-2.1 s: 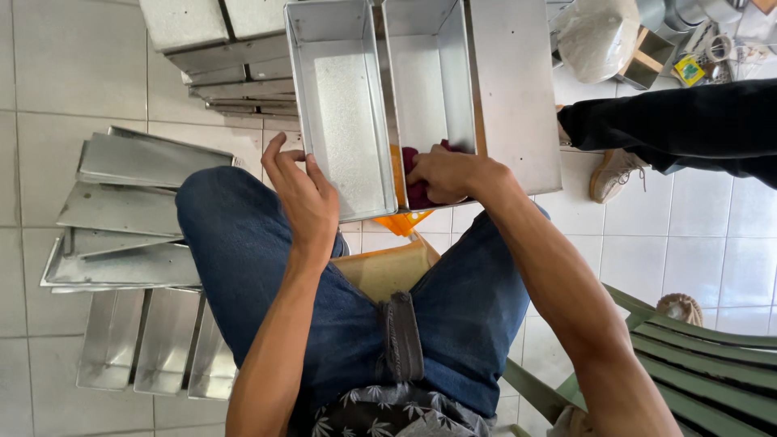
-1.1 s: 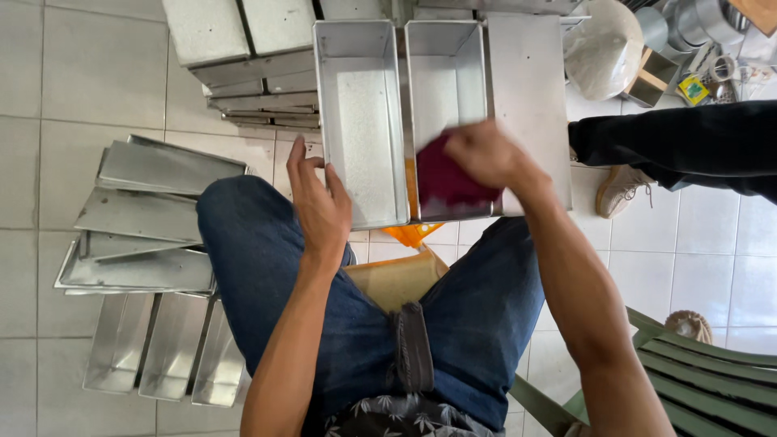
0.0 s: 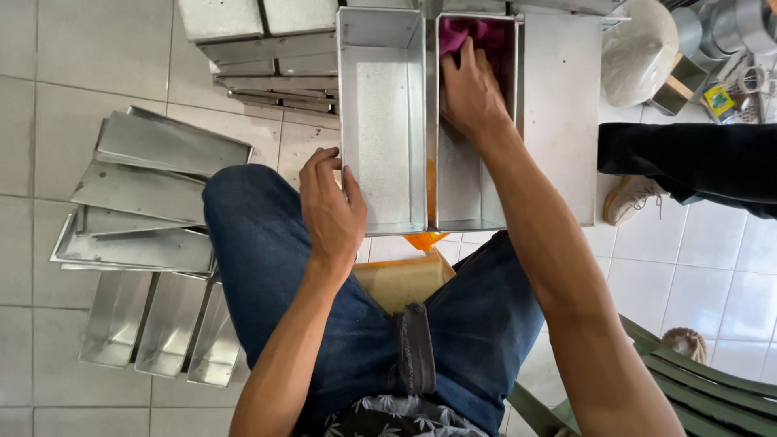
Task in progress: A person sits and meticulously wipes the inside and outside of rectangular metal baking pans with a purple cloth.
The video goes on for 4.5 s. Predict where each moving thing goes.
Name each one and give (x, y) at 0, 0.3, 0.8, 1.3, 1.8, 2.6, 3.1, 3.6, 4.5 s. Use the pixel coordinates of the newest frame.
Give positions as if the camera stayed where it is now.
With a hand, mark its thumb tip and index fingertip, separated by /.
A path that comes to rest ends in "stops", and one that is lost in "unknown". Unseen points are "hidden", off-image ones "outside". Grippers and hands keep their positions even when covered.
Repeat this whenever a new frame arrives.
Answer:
purple cloth: (474, 49) (460, 53) (467, 46) (485, 103) (470, 22) (383, 51) (389, 137) (404, 210) (395, 186)
left hand: (344, 177)/(343, 170) (336, 172)/(334, 166) (347, 180)/(346, 175) (349, 182)/(347, 179) (349, 181)/(347, 170) (351, 188)/(349, 184) (348, 184)/(350, 186) (356, 190)/(357, 191) (353, 187)/(354, 184)
right hand: (452, 88)/(450, 72) (428, 96)/(442, 102) (464, 87)/(455, 71) (503, 86)/(480, 80) (462, 87)/(453, 34) (390, 110)/(384, 74) (386, 179)/(372, 164) (365, 225)/(382, 224) (376, 228)/(378, 225)

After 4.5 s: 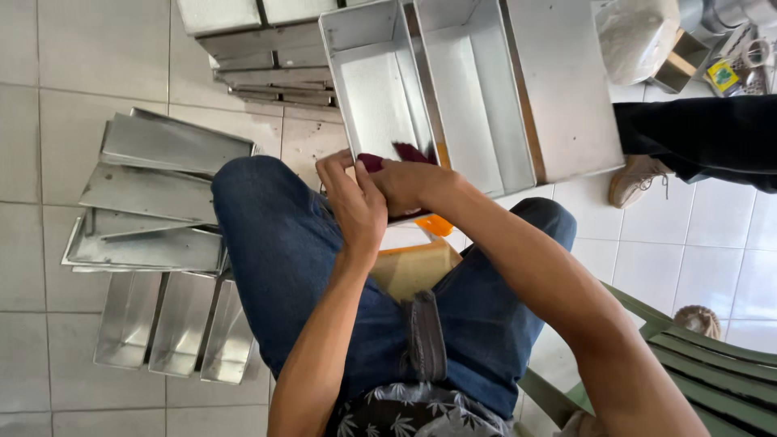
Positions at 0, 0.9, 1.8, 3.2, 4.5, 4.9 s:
three-compartment metal loaf pan: (469, 97) (479, 101) (475, 106) (496, 126) (513, 137) (509, 138)
purple cloth: (398, 170) (370, 63) (353, 28) (367, 37) (482, 200) (501, 190)
left hand: (356, 169)/(358, 167) (364, 181)/(364, 176) (353, 182)/(353, 176) (370, 191)/(372, 181) (390, 196)/(395, 190) (464, 249)/(433, 231)
right hand: (381, 213)/(383, 210) (382, 65)/(384, 51) (371, 85)/(336, 37) (409, 58)/outside (462, 245)/(492, 226) (497, 197)/(510, 202)

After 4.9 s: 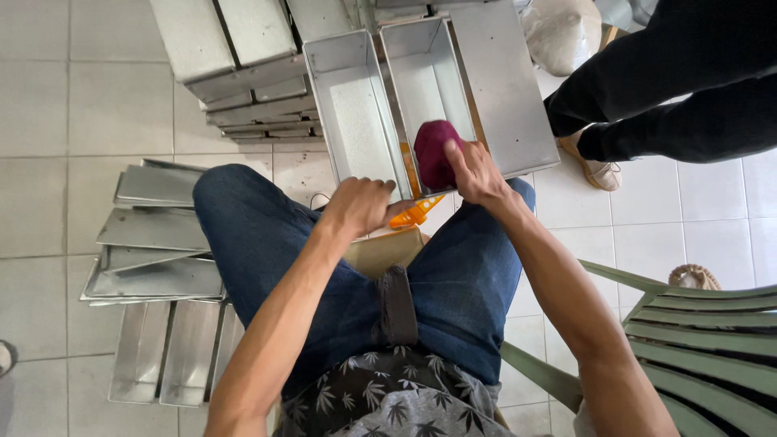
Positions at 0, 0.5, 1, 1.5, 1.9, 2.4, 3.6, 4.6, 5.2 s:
three-compartment metal loaf pan: (432, 107) (427, 99) (423, 100) (427, 99) (422, 99) (424, 98) (418, 86) (476, 56) (452, 113)
purple cloth: (437, 153) (401, 59) (430, 154) (408, 105) (411, 67) (342, 126) (446, 158) (461, 34) (501, 43)
left hand: (414, 210)/(389, 203) (410, 218)/(403, 206) (407, 213)/(408, 208) (405, 212)/(402, 212) (416, 216)/(399, 217) (321, 140)/(298, 129) (332, 139)/(311, 122) (391, 199)/(341, 177) (384, 136)/(369, 102)
right hand: (434, 158)/(450, 164) (403, 93)/(401, 71) (421, 166)/(415, 144) (404, 107)/(400, 94) (412, 39)/(430, 16) (357, 174)/(331, 142) (417, 194)/(443, 176) (397, 100)/(467, 65) (509, 62)/(498, 1)

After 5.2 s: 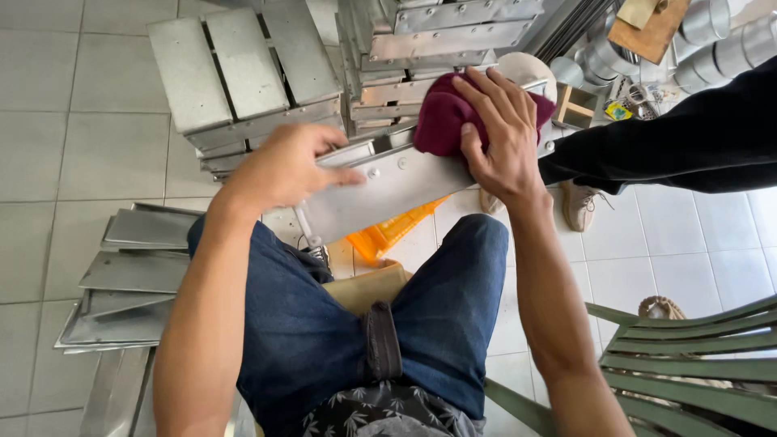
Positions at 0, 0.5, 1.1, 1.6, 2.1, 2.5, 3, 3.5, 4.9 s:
three-compartment metal loaf pan: (425, 170) (345, 141) (367, 169) (421, 172) (402, 160) (430, 149) (435, 128) (423, 131) (416, 139)
purple cloth: (461, 117) (407, 118) (397, 167) (425, 119) (404, 120) (420, 104) (411, 84) (388, 107) (506, 68)
left hand: (368, 188)/(356, 159) (295, 148)/(294, 205) (289, 138)/(295, 206) (273, 78)/(287, 158) (251, 69)/(254, 143) (261, 39)/(278, 110) (268, 113)/(285, 102) (263, 107)/(290, 148) (271, 124)/(289, 164)
right hand: (469, 131)/(458, 87) (411, 161)/(416, 141) (392, 174)/(408, 150) (421, 97)/(451, 102) (394, 98)/(424, 101) (401, 75)/(441, 78) (386, 52)/(419, 56) (345, 142)/(335, 99) (514, 86)/(522, 62)

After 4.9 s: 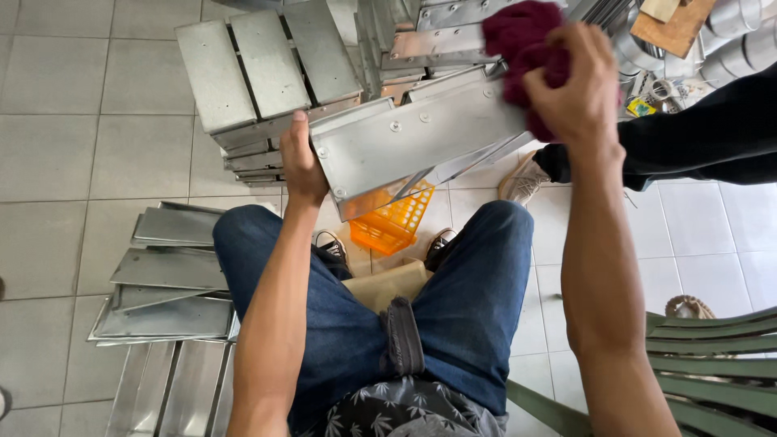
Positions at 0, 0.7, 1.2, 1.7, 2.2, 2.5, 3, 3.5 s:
three-compartment metal loaf pan: (443, 134) (449, 134) (445, 139) (450, 131) (438, 119) (434, 113) (430, 112) (433, 107)
purple cloth: (534, 61) (530, 51) (398, 144) (514, 80) (532, 21) (624, 41) (515, 52) (407, 101)
left hand: (301, 122)/(318, 161) (298, 145)/(322, 167) (292, 156)/(328, 191) (308, 151)/(313, 185) (288, 145)/(308, 186) (292, 149)/(301, 188) (293, 142)/(307, 183) (288, 139)/(308, 177)
right hand: (543, 78)/(551, 54) (546, 76)/(554, 61) (381, 176)/(390, 146) (495, 105)/(498, 91) (540, 26)/(553, 14) (662, 11)/outside (541, 61)/(526, 30) (393, 136)/(371, 122)

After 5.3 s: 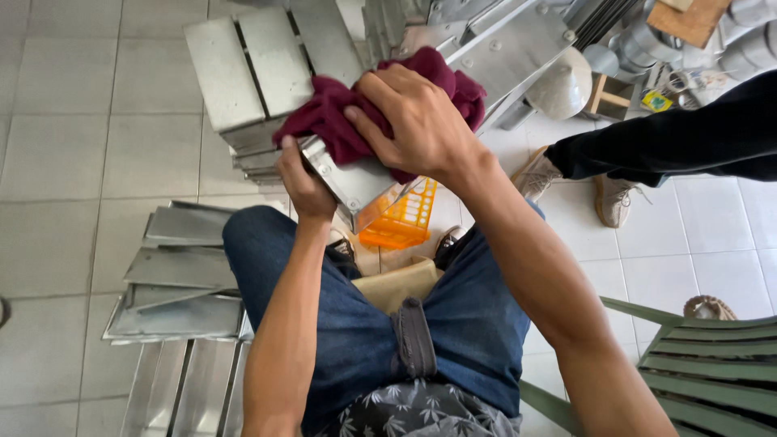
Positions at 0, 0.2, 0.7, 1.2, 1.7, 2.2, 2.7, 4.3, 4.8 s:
three-compartment metal loaf pan: (437, 109) (427, 108) (436, 108) (436, 114) (441, 121) (439, 116) (455, 124) (493, 73) (477, 94)
purple cloth: (382, 115) (348, 135) (469, 63) (420, 87) (437, 83) (543, 26) (532, 37) hidden hidden
left hand: (287, 144)/(320, 137) (295, 150)/(326, 161) (297, 150)/(310, 185) (293, 147)/(305, 181) (301, 149)/(316, 184) (298, 148)/(308, 184) (317, 151)/(328, 188) (278, 119)/(295, 141) (322, 144)/(356, 135)
right hand: (339, 127)/(357, 126) (305, 174)/(313, 161) (475, 51)/(475, 43) (408, 78)/(423, 80) (431, 79)/(441, 72) outside (540, 4)/(551, 15) unknown

